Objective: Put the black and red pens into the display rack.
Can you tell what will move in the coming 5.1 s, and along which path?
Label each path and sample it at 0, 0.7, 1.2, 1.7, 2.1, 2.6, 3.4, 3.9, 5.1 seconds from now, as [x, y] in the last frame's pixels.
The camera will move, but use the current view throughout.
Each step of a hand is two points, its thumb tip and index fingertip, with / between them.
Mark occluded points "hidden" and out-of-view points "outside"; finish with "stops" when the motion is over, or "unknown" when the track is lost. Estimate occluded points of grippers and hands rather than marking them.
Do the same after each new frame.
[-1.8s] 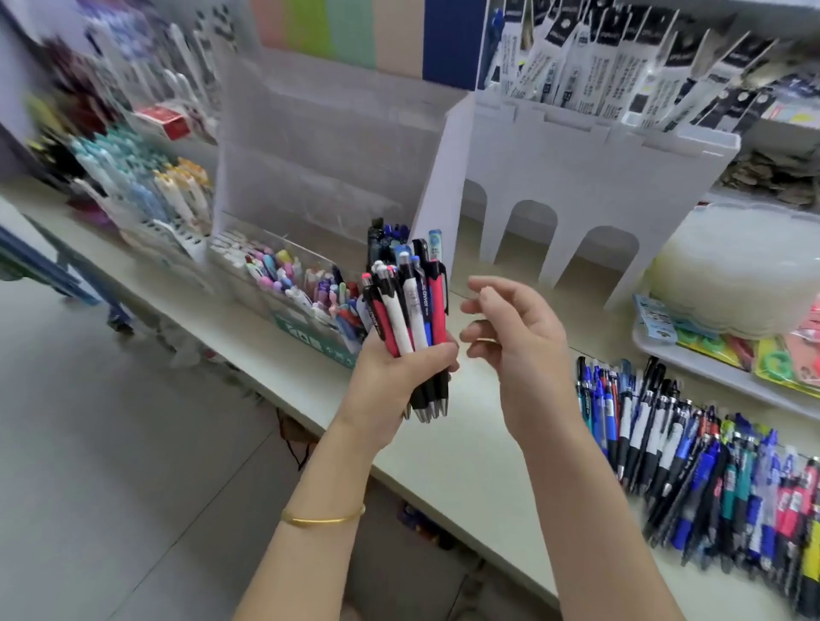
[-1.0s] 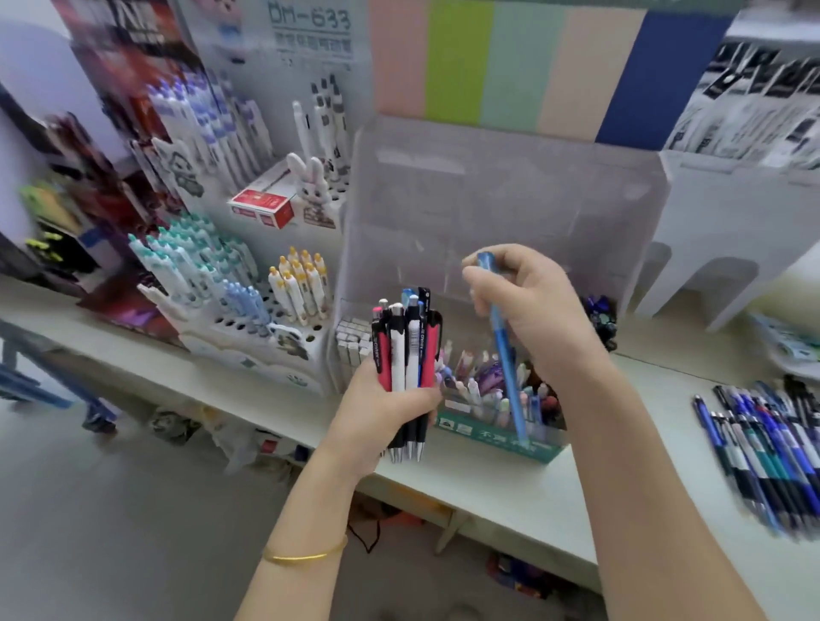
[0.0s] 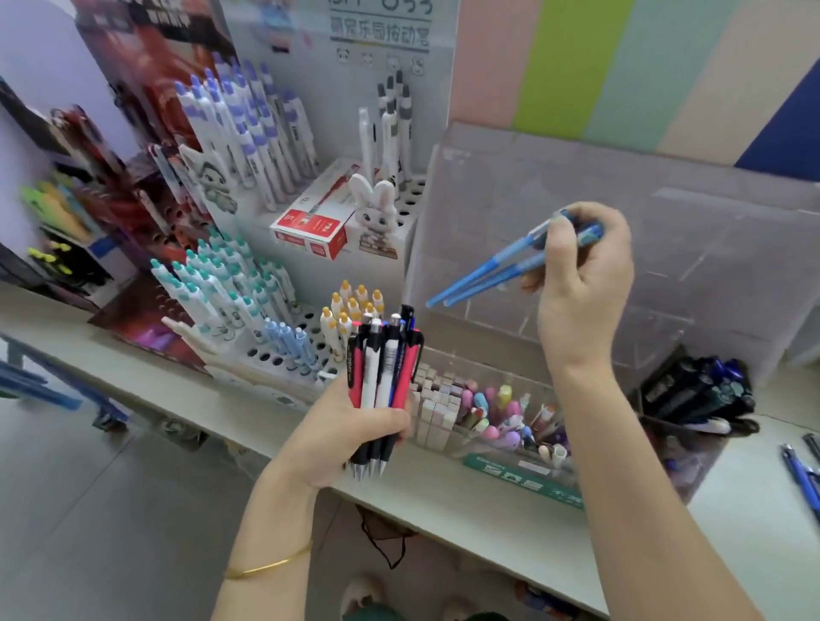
bunch of mixed click pens: [381, 388] [400, 339] [442, 321] [433, 257] [437, 231] [463, 197] [495, 197] [507, 184] [480, 169]
pair of white and black pens: [372, 382] [380, 327] [443, 303] [468, 246] outside [471, 52] stops
small bunch of white and black pens: hidden hidden hidden hidden hidden hidden [504, 133] [552, 68] [664, 21]
left hand: [416, 426]/[406, 405] [432, 382]/[446, 355] [504, 352]/[494, 318] [468, 223]/[474, 251] [476, 222]/[468, 218] [491, 232]/[496, 183] [477, 246]/[466, 182] [490, 203]/[484, 148] [483, 191]/[480, 167]
right hand: [564, 216]/[563, 215] [478, 282]/[474, 266] [446, 260]/[468, 247] [499, 188]/[516, 188] outside [508, 71]/[516, 35] [510, 115]/[524, 129] [550, 32]/[548, 91] [654, 1]/[664, 6]

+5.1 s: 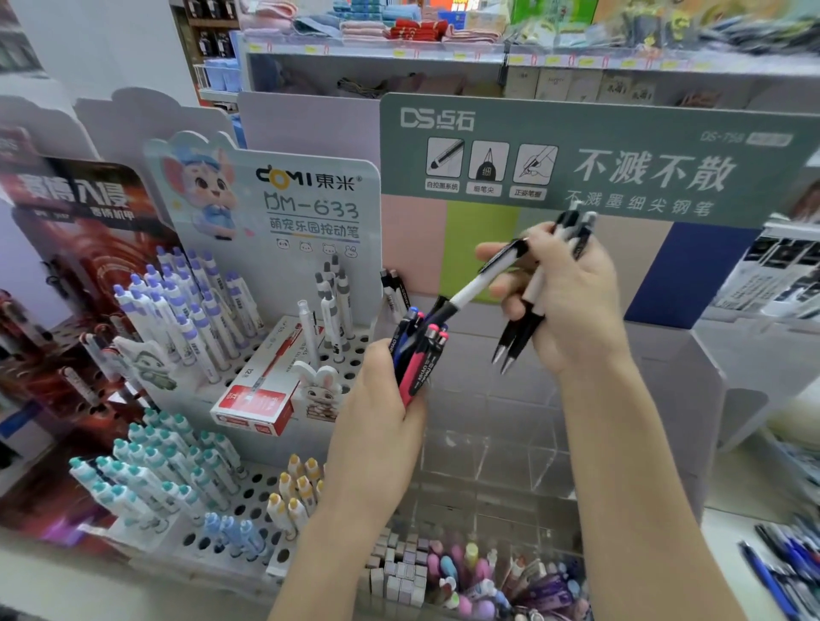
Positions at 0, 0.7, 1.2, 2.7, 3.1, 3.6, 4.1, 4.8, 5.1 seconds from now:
bunch of mixed click pens: [415, 359] [397, 390] [408, 390] [369, 418] [382, 421] [362, 418] [357, 396] [427, 427] [431, 432]
small bunch of white and black pens: [538, 288] [465, 288] [469, 334] stops
clear pen with blue grip: hidden [416, 365] [432, 377] hidden hidden [392, 383] stops
slim black pen: hidden [390, 344] [405, 358] [369, 395] [397, 385] [510, 337] [542, 411] [532, 440] [532, 440]
left hand: [420, 375]/[414, 359] [448, 384]/[429, 366] [445, 394]/[446, 355] [408, 420]/[415, 383] [422, 428]/[445, 390] [397, 409]/[409, 372] [387, 383]/[395, 352] [461, 429]/[473, 384] [471, 438]/[491, 415]
right hand: [531, 231]/[539, 239] [462, 252]/[463, 255] [457, 291]/[468, 256] [383, 351]/[381, 352] [410, 339]/[405, 346] [536, 285]/[535, 288] [531, 372]/[534, 362] [516, 365]/[508, 369] [445, 364]/[446, 369]

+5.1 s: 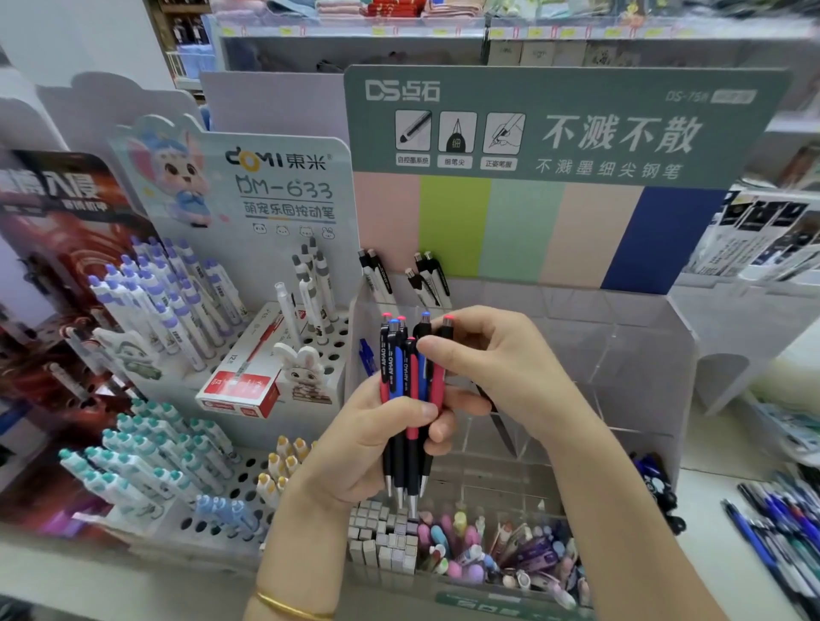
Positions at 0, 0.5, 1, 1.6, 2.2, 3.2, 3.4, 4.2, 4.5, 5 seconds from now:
bunch of mixed click pens: [409, 403] [402, 390] [413, 384] [408, 366] [424, 370] [434, 372] [438, 359] [438, 357] [438, 353] [427, 347]
pair of red and black pens: [436, 391] [466, 387] [467, 378] [488, 350] [508, 295] [502, 311] [501, 303] stops
pair of red and black pens: hidden [384, 374] [404, 360] [400, 348] [419, 352] [430, 355] [451, 333] [550, 252] [518, 307] [499, 308]
left hand: [446, 406]/[468, 384] [445, 373]/[432, 369] [462, 381]/[454, 350] [430, 352]/[432, 332] [452, 358]/[457, 349] [450, 362]/[457, 342] [449, 351]/[453, 329] [450, 349]/[464, 327] [448, 349]/[467, 324] [434, 337]/[443, 309]
right hand: [419, 336]/[422, 342] [414, 355]/[418, 327] [427, 324]/[433, 319] [480, 276]/[490, 288] [482, 271]/[510, 263] [490, 274]/[488, 275] [427, 314]/[446, 309] [531, 221]/[546, 200] [496, 273]/[513, 257] [525, 258]/[519, 245]

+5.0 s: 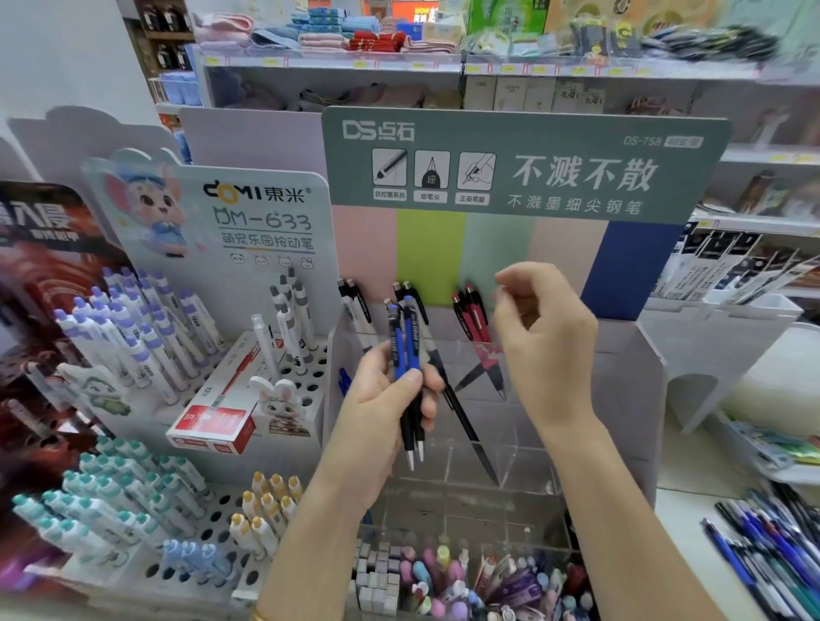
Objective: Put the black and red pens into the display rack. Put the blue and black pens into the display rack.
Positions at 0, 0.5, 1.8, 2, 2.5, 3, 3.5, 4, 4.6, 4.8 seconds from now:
bunch of mixed click pens: [406, 378] [344, 378] [338, 375] [377, 374] [434, 259] [414, 332] [416, 335] [416, 335] hidden hidden
pair of white and black pens: [359, 315] [359, 315] [359, 315] [359, 315] [342, 315] [368, 317] [370, 332] [366, 334] hidden hidden
small bunch of white and black pens: [413, 307] [390, 308] [319, 309] [319, 309] [319, 309] [366, 322] [371, 334] [382, 334] hidden hidden
left hand: [413, 368]/[422, 339] [352, 361]/[362, 335] [349, 364]/[357, 333] [385, 366]/[381, 331] [359, 300]/[302, 251] [350, 289]/[332, 226] [367, 310]/[347, 270] [578, 470]/[601, 450] outside/[749, 590] [819, 596]/[734, 546]
right hand: [499, 290]/[494, 278] [403, 305]/[409, 289] [376, 271]/[382, 269] [357, 330]/[360, 334] [434, 213]/[444, 227] [417, 302]/[424, 299] [500, 313]/[488, 300] [648, 477]/[640, 470] outside outside

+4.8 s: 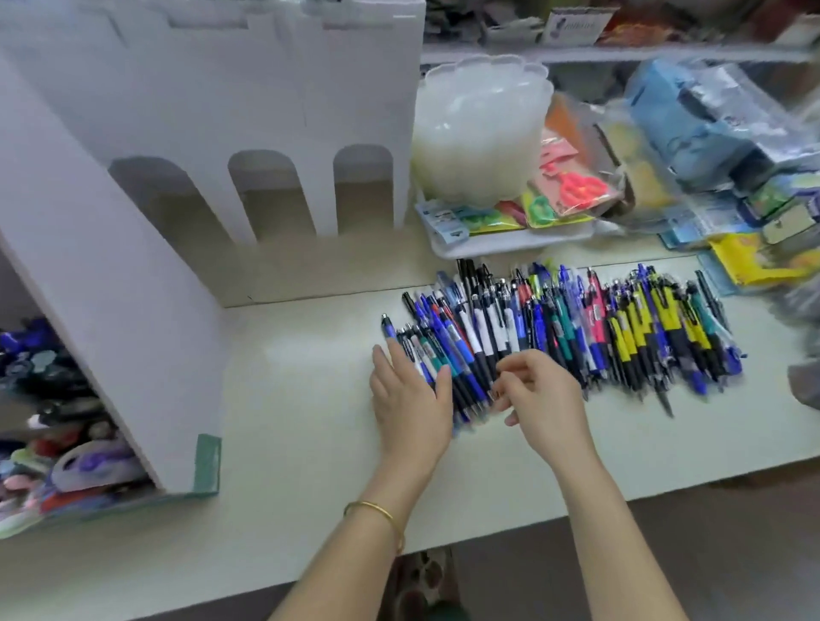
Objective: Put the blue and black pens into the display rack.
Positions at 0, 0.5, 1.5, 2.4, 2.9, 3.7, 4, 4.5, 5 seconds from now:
bunch of blue and black pens: [433, 362] [436, 357] [437, 354] [431, 358] [429, 351] [418, 348] [409, 334] [416, 358] [398, 300]
left hand: [441, 362]/[386, 336] [430, 347]/[387, 330] [440, 338]/[388, 311] [443, 346]/[382, 307] [443, 352]/[372, 318] [445, 369]/[377, 341] [408, 344]/[355, 309] [419, 345]/[370, 320] [404, 285]/[362, 267]
right hand: [510, 374]/[496, 367] [479, 306]/[466, 303] [464, 325]/[455, 331] [464, 323]/[451, 328] [466, 324]/[454, 330] [472, 326]/[456, 330] [472, 325]/[451, 330] [474, 329]/[448, 332] [455, 310]/[437, 311]

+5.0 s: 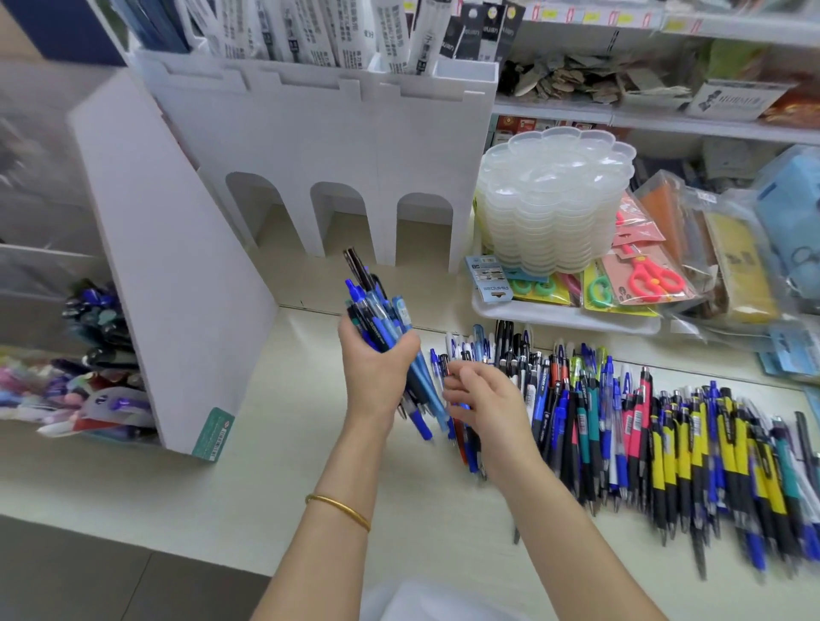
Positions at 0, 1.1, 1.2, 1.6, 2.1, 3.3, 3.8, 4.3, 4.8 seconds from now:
bunch of blue and black pens: [395, 346] [362, 308] [354, 306] [310, 321] [172, 443] outside outside outside outside
left hand: [414, 332]/[381, 305] [415, 328]/[368, 267] [402, 314]/[361, 277] [333, 331]/[346, 311] [193, 449]/[232, 394] outside outside outside outside
right hand: [461, 370]/[445, 366] [375, 307]/[350, 284] [360, 307]/[345, 293] [356, 337]/[323, 335] [225, 332]/[191, 326] outside outside outside outside

